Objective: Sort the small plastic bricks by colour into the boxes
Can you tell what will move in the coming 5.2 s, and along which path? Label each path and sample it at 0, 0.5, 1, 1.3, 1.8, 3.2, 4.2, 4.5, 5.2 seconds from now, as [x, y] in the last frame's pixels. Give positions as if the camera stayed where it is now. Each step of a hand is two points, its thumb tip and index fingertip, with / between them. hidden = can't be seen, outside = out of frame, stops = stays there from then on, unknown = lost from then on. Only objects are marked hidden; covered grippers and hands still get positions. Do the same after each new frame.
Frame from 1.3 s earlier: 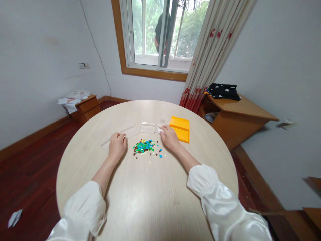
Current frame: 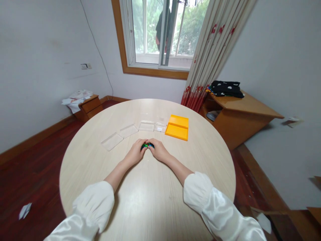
pile of small coloured plastic bricks: [147, 145] [146, 147] [146, 149] [147, 151] [147, 152] [141, 142] [149, 147] [149, 147] [146, 140]
left hand: [146, 147]/[148, 141] [137, 141]/[139, 136] [145, 137]/[147, 135] [142, 136]/[147, 137] [145, 135]/[147, 138] [143, 141]/[143, 139] [140, 191]/[139, 166] [138, 184]/[138, 166] [148, 141]/[144, 134]
right hand: [149, 146]/[145, 144] [157, 145]/[151, 139] [147, 142]/[142, 139] [148, 139]/[143, 137] [150, 135]/[148, 138] [144, 144]/[141, 142] unknown

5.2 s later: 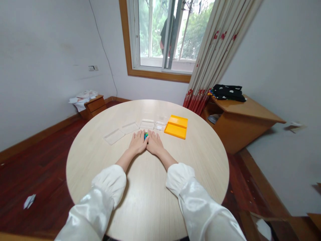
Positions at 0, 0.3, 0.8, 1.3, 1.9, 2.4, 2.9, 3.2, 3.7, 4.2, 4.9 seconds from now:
pile of small coloured plastic bricks: [146, 137] [145, 136] [146, 139] hidden hidden [142, 143] [143, 143] [143, 142] [144, 142] [145, 145] [151, 139]
left hand: [148, 137]/[145, 131] [147, 133]/[146, 128] [136, 126]/[140, 126] [147, 131]/[147, 129] [145, 132]/[148, 135] [137, 130]/[140, 133] [144, 135]/[148, 136] [145, 135]/[148, 139] [143, 134]/[144, 140] [141, 130]/[144, 135] [137, 131]/[146, 129]
right hand: [146, 142]/[148, 131] [145, 140]/[141, 131] [150, 130]/[148, 129] [142, 139]/[139, 133] [142, 139]/[139, 136] [139, 146]/[139, 136] [142, 145]/[141, 137] [142, 145]/[141, 138] [144, 140]/[142, 140] [145, 132]/[145, 138] [157, 128]/[153, 128]

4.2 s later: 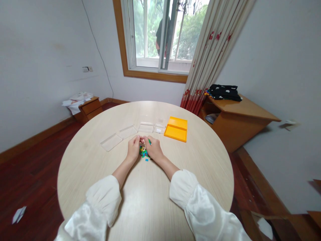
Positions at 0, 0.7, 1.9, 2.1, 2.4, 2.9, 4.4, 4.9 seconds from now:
pile of small coloured plastic bricks: [144, 151] [150, 144] [146, 147] [145, 147] [142, 148] hidden [138, 150] [142, 152]
left hand: [139, 135]/[143, 141] [136, 136]/[145, 134] [144, 140]/[153, 136] [138, 136]/[150, 135] [131, 133]/[145, 132] unknown
right hand: [144, 137]/[145, 144] [156, 132]/[152, 133] [153, 131]/[150, 126] [156, 129]/[152, 127] [146, 137]/[141, 135] [147, 138]/[143, 134] [137, 146]/[139, 149] [144, 150]/[143, 143]

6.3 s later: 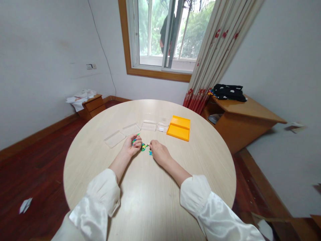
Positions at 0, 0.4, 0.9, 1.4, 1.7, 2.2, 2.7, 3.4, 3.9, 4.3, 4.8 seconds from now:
pile of small coloured plastic bricks: [146, 148] [153, 154] [153, 154] [153, 154] [153, 154] [151, 151] [151, 153] [151, 153] [151, 153] [154, 153] [154, 152]
left hand: [138, 135]/[134, 138] [139, 135]/[135, 138] [137, 134]/[134, 137] [132, 129]/[128, 133] [132, 129]/[128, 134] [144, 141]/[143, 144] [142, 129]/[145, 125] [108, 151]/[109, 146] [140, 156]/[132, 146] [146, 140]/[144, 133] [149, 148]/[151, 144]
right hand: [150, 146]/[150, 147] [162, 135]/[163, 137] [163, 138]/[165, 137] [163, 130]/[166, 140] [151, 140]/[156, 148] [155, 138]/[153, 146] [162, 136]/[159, 139] [162, 139]/[159, 142] [159, 141]/[156, 143] [163, 144]/[158, 144] [160, 145]/[153, 143]

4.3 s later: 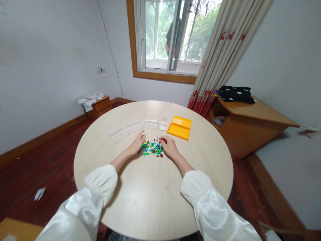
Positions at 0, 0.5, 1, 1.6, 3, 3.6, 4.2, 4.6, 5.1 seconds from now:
small brown brick: hidden hidden hidden [163, 138] [183, 127] stops
small brown brick: hidden hidden hidden [143, 143] [143, 138] [149, 140] [170, 131] [180, 129] hidden
left hand: [146, 136]/[145, 130] [148, 143]/[151, 140] [146, 141]/[149, 139] [141, 143]/[146, 143] [143, 138]/[143, 139] [149, 142]/[149, 142] [138, 139]/[140, 139] [138, 143]/[141, 143] [138, 143]/[142, 144]
right hand: [162, 141]/[158, 140] [159, 141]/[153, 140] [161, 141]/[156, 141] [164, 140]/[163, 141] [183, 130]/[181, 126] [149, 145]/[145, 140] [169, 133]/[167, 130] [181, 130]/[182, 126] [180, 131]/[183, 124]

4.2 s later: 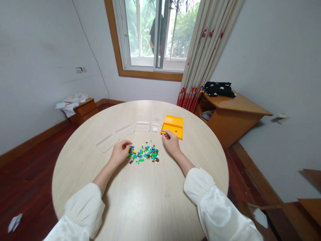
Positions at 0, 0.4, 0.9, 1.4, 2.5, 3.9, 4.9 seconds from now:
small brown brick: [164, 133] [174, 129] hidden hidden hidden [177, 129] [177, 129]
small brown brick: hidden hidden hidden [133, 150] [133, 152] [135, 147] [140, 148]
left hand: [129, 145]/[132, 145] [130, 149]/[134, 149] [130, 149]/[135, 150] [133, 150]/[133, 152] [132, 152]/[133, 153] [134, 148]/[136, 148] [140, 149]/[140, 150]
right hand: [163, 135]/[161, 133] [174, 130]/[175, 125] stops

